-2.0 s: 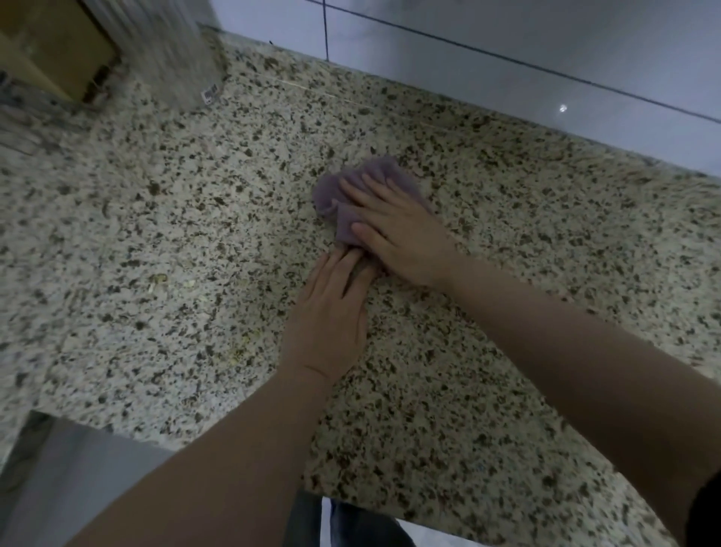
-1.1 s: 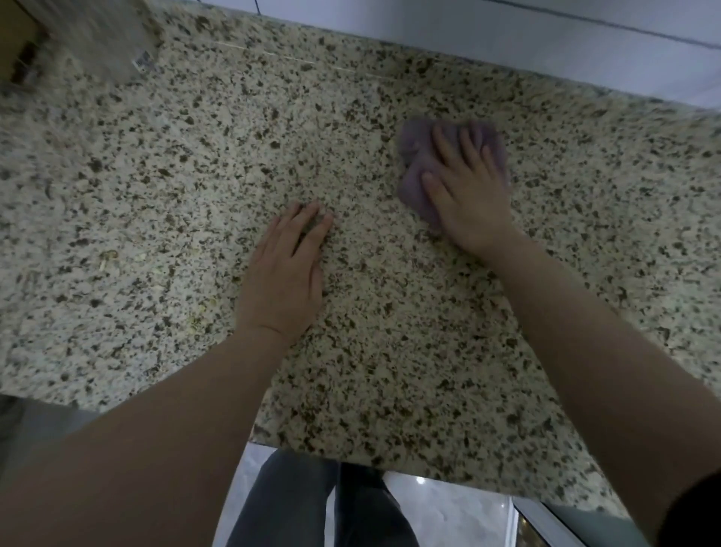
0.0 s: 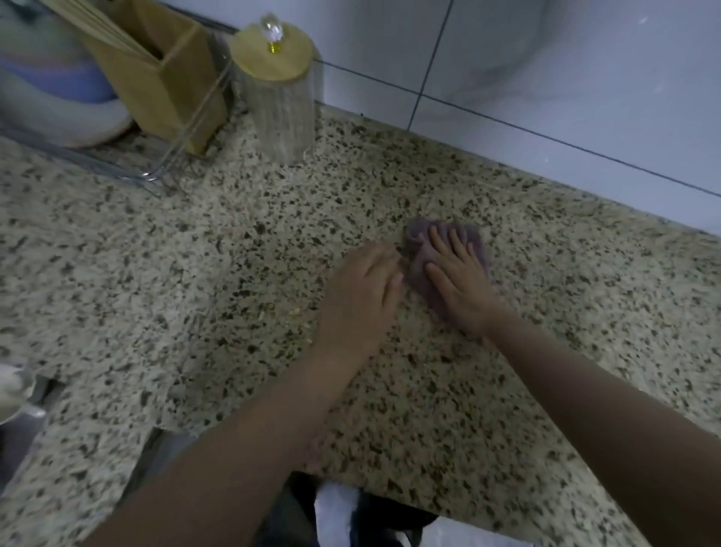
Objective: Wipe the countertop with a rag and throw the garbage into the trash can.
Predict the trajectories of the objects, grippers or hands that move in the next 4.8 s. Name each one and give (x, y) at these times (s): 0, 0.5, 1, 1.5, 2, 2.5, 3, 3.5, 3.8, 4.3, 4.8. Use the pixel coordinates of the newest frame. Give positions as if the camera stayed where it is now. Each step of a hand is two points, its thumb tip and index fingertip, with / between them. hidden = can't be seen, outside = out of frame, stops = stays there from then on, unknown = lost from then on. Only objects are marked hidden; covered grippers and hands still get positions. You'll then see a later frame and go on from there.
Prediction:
purple rag: (443, 257) (350, 170) (289, 233) (226, 271) (213, 288) (347, 393) (374, 339) (362, 326) (378, 332) (407, 308) (439, 268)
left hand: (397, 270)/(395, 253) (284, 228)/(268, 197) (229, 232)/(236, 223) (106, 230)/(143, 253) (108, 260)/(140, 267) (238, 306)/(246, 291) (253, 308)/(254, 288) (255, 308)/(253, 288) (289, 310)/(292, 289) (334, 310)/(334, 283) (335, 310)/(334, 283)
right hand: (427, 262)/(423, 232) (342, 169)/(334, 146) (286, 237)/(271, 216) (229, 277)/(207, 261) (203, 288)/(204, 292) (351, 391)/(335, 388) (378, 324)/(373, 352) (370, 319)/(365, 328) (385, 328)/(373, 325) (417, 299)/(413, 320) (445, 252)/(448, 281)

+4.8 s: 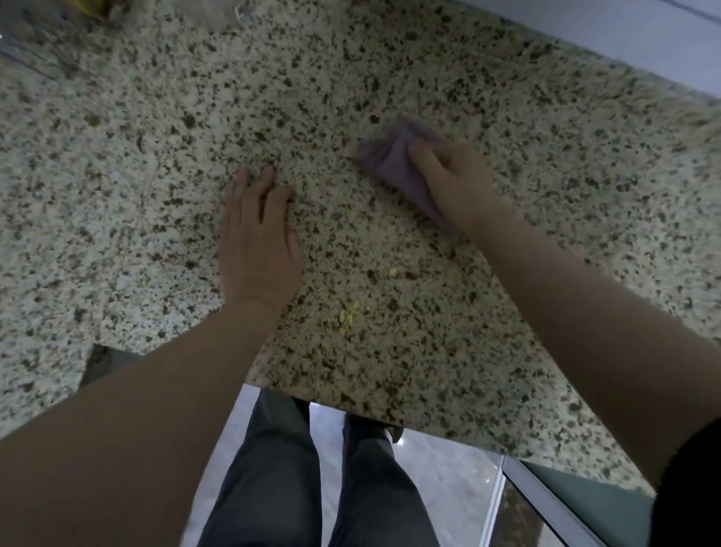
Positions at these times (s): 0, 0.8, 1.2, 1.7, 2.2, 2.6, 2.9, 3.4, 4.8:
purple rag: (406, 167) (396, 277) (321, 346) (485, 377) (289, 349) (132, 287) (85, 274) (41, 274) (401, 546)
left hand: (282, 221)/(282, 189) (284, 216)/(281, 185) (278, 218)/(279, 188) (239, 263)/(252, 256) (86, 258)/(122, 253) outside outside outside (298, 536)/(320, 536)
right hand: (414, 145)/(417, 184) (410, 258)/(398, 286) (335, 336)/(318, 350) (507, 367)/(483, 358) (282, 348)/(298, 313) (88, 290)/(109, 256) (44, 286)/(55, 243) (43, 297)/(49, 277) (392, 523)/(385, 519)

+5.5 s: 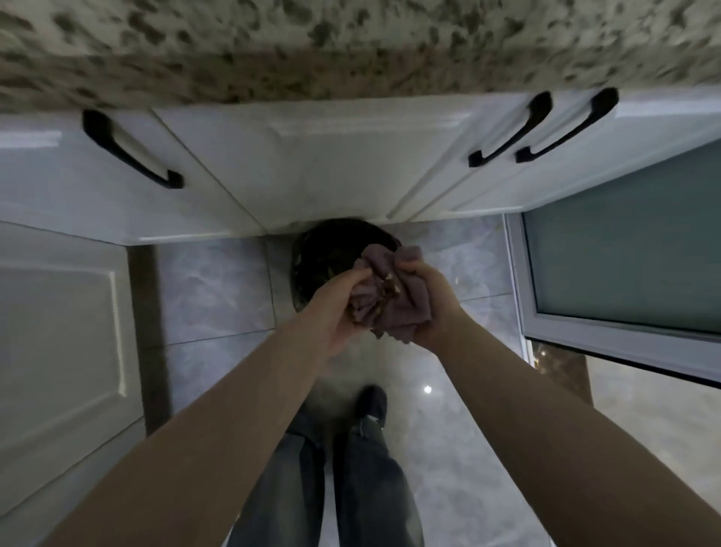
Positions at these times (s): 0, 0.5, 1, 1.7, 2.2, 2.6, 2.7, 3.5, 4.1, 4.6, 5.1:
purple rag: (391, 293) (391, 289) (378, 285) (352, 277) (247, 332) hidden hidden outside outside outside outside
left hand: (372, 269)/(374, 279) (388, 277)/(384, 255) (383, 270)/(378, 254) (290, 262)/(315, 276) (157, 284)/(200, 292) unknown

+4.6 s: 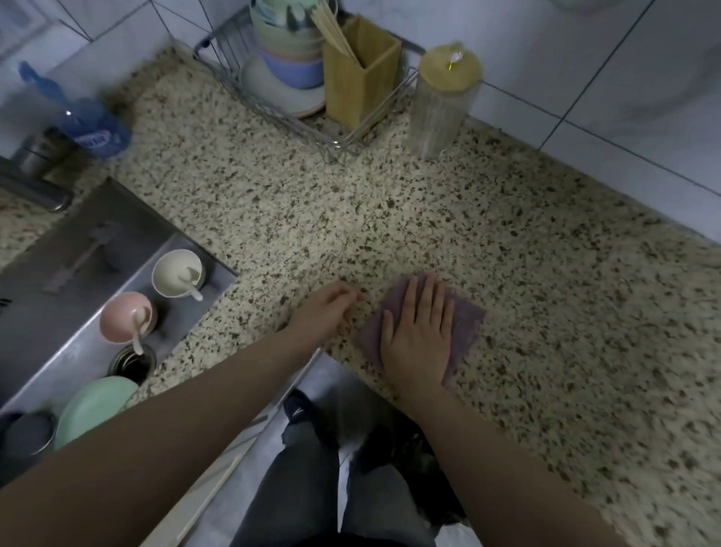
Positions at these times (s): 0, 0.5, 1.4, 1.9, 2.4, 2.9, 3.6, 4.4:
purple rag: (421, 327) (347, 265) (240, 162) (195, 113) (184, 97) (178, 140) (248, 214) (254, 298)
left hand: (353, 288)/(367, 297) (211, 239)/(217, 233) (174, 182)/(150, 169) (171, 189)/(152, 173) (173, 193)/(152, 172) (167, 187)/(142, 168) (213, 246)/(214, 217) (163, 390)/(162, 348)
right hand: (392, 310)/(423, 282) (321, 252)/(346, 224) (217, 157)/(225, 130) (170, 106)/(175, 84) (156, 93)/(170, 67) (148, 151)/(145, 131) (220, 234)/(210, 210) (221, 308)/(216, 280)

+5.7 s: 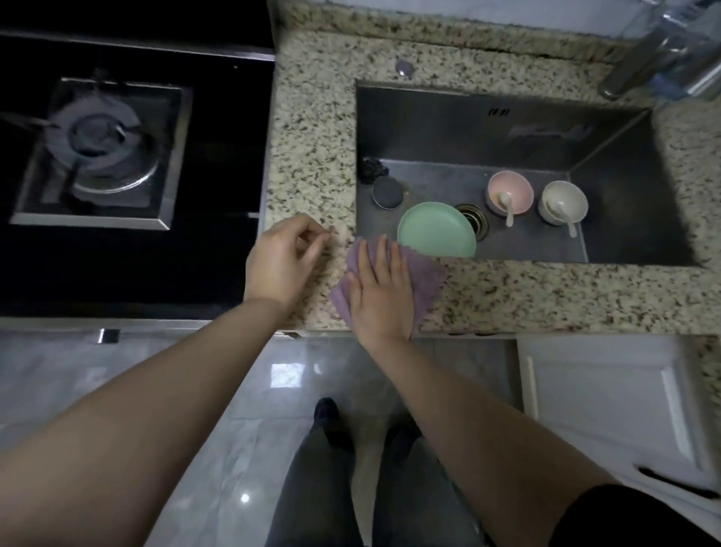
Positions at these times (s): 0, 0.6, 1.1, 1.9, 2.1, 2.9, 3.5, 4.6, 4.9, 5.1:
purple rag: (386, 284) (315, 223) (323, 117) (412, 73) (363, 66) (283, 158) (309, 288) outside outside outside
left hand: (326, 235)/(323, 238) (255, 199)/(259, 203) (292, 146)/(298, 146) (337, 116)/(334, 113) (325, 98)/(328, 107) (236, 97)/(244, 130) (312, 209)/(307, 230) (704, 484)/(673, 499) outside outside
right hand: (357, 272)/(369, 244) (263, 231)/(276, 191) (287, 114)/(294, 85) (394, 49)/(402, 38) (333, 55)/(333, 49) (261, 176)/(256, 186) (263, 298)/(267, 287) outside/(687, 526) outside outside

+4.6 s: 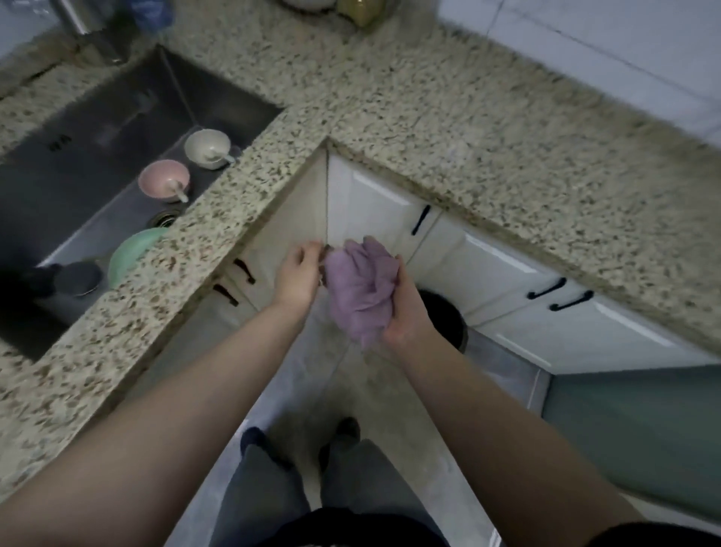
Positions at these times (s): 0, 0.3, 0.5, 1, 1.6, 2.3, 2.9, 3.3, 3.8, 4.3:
purple rag: (360, 288) (423, 285) (444, 282) (456, 293) (446, 302) (451, 318) (448, 310) (433, 299) (447, 312) (461, 312)
left hand: (317, 234)/(325, 256) (413, 236)/(423, 255) (451, 244)/(445, 255) (467, 283)/(462, 285) (478, 309)/(478, 306) (444, 285)/(445, 314) (451, 296)/(465, 305) (450, 295)/(460, 299) (433, 291)/(419, 293) (469, 293)/(469, 305)
right hand: (384, 256)/(358, 255) (442, 270)/(418, 255) (468, 264)/(445, 253) (463, 284)/(456, 299) (463, 316)/(456, 323) (477, 322)/(458, 316) (470, 302)/(481, 309) (452, 294)/(456, 283) (477, 311)/(465, 307) (463, 311)/(454, 307)

